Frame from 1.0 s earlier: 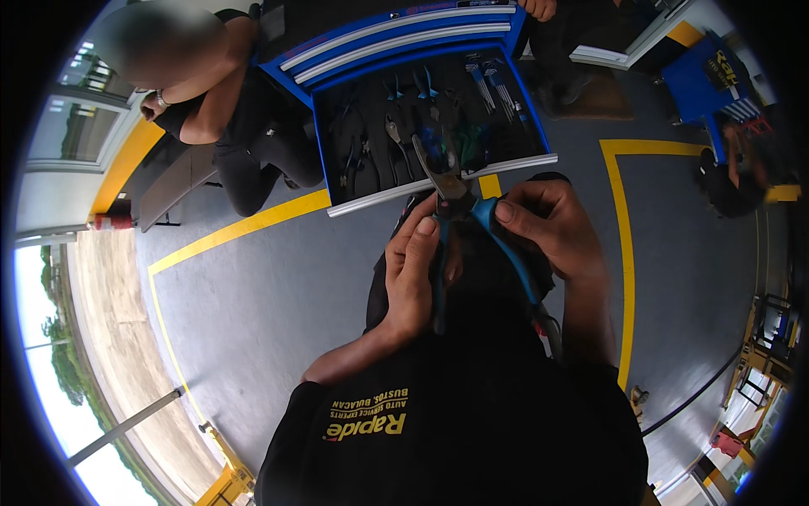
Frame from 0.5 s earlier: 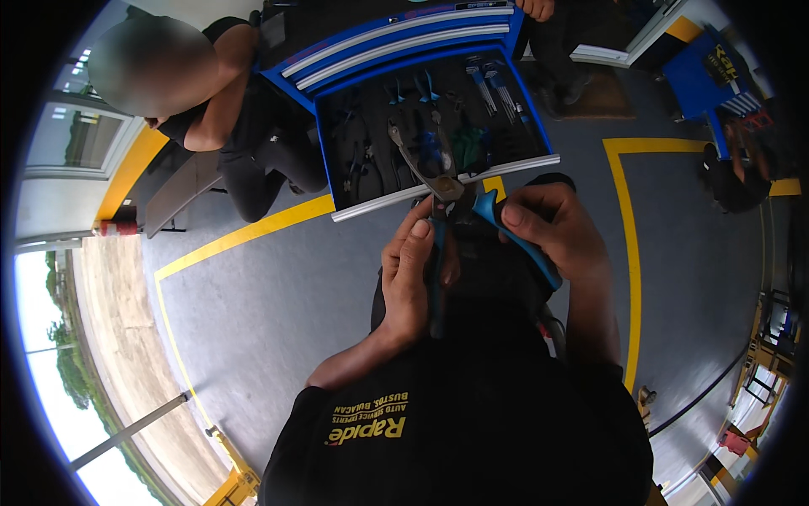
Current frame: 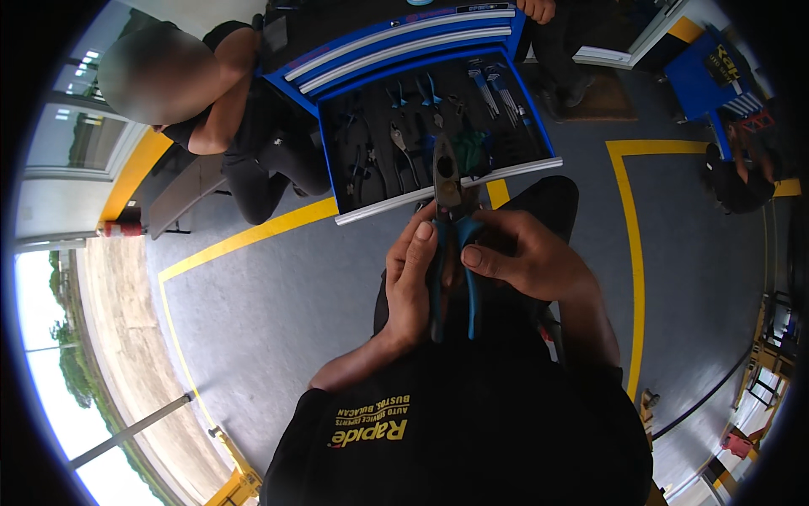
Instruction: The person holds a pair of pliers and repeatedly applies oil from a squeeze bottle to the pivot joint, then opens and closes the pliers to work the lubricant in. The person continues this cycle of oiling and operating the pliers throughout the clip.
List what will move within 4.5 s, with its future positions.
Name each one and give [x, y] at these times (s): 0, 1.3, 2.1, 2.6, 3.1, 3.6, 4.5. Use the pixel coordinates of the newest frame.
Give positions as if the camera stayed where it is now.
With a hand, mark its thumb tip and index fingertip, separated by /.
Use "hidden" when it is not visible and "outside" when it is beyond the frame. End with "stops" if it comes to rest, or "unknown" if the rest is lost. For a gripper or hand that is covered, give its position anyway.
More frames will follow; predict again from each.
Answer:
blue-handled pliers: [451, 215] [456, 204] [443, 215] [443, 212] [437, 215] stops
left hand: [419, 219]/[442, 199] [417, 226]/[449, 198] [407, 226]/[434, 200] [401, 221]/[433, 197] [398, 212]/[428, 197] [398, 205]/[428, 194] [406, 222]/[430, 189]
right hand: [463, 260]/[462, 256] [534, 202]/[531, 227] [478, 251]/[472, 271] [477, 251]/[470, 275] [462, 258]/[462, 279] [464, 245]/[464, 267] [468, 237]/[462, 254]

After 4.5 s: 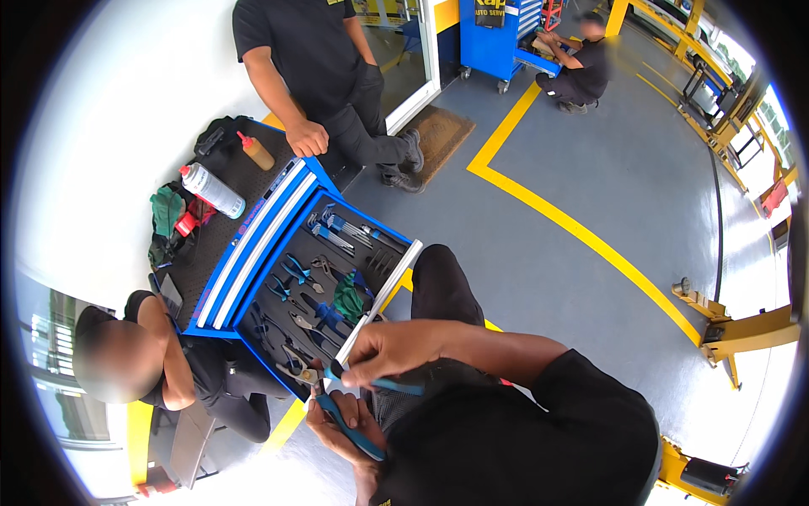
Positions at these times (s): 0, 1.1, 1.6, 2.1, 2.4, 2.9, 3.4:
blue-handled pliers: [320, 381] [315, 372] [320, 373] [310, 375] [313, 386] [312, 351] [311, 353]
left hand: [310, 398]/[316, 364] [300, 384]/[311, 356] [298, 395]/[312, 357] [283, 392]/[298, 359] [287, 406]/[298, 365] [298, 360]/[312, 344] [294, 368]/[309, 341]
right hand: [345, 385]/[363, 392] [342, 392]/[364, 396] [355, 377]/[378, 377] [342, 390]/[363, 390] [342, 389]/[365, 392] [333, 368]/[351, 375] [327, 362]/[351, 364]

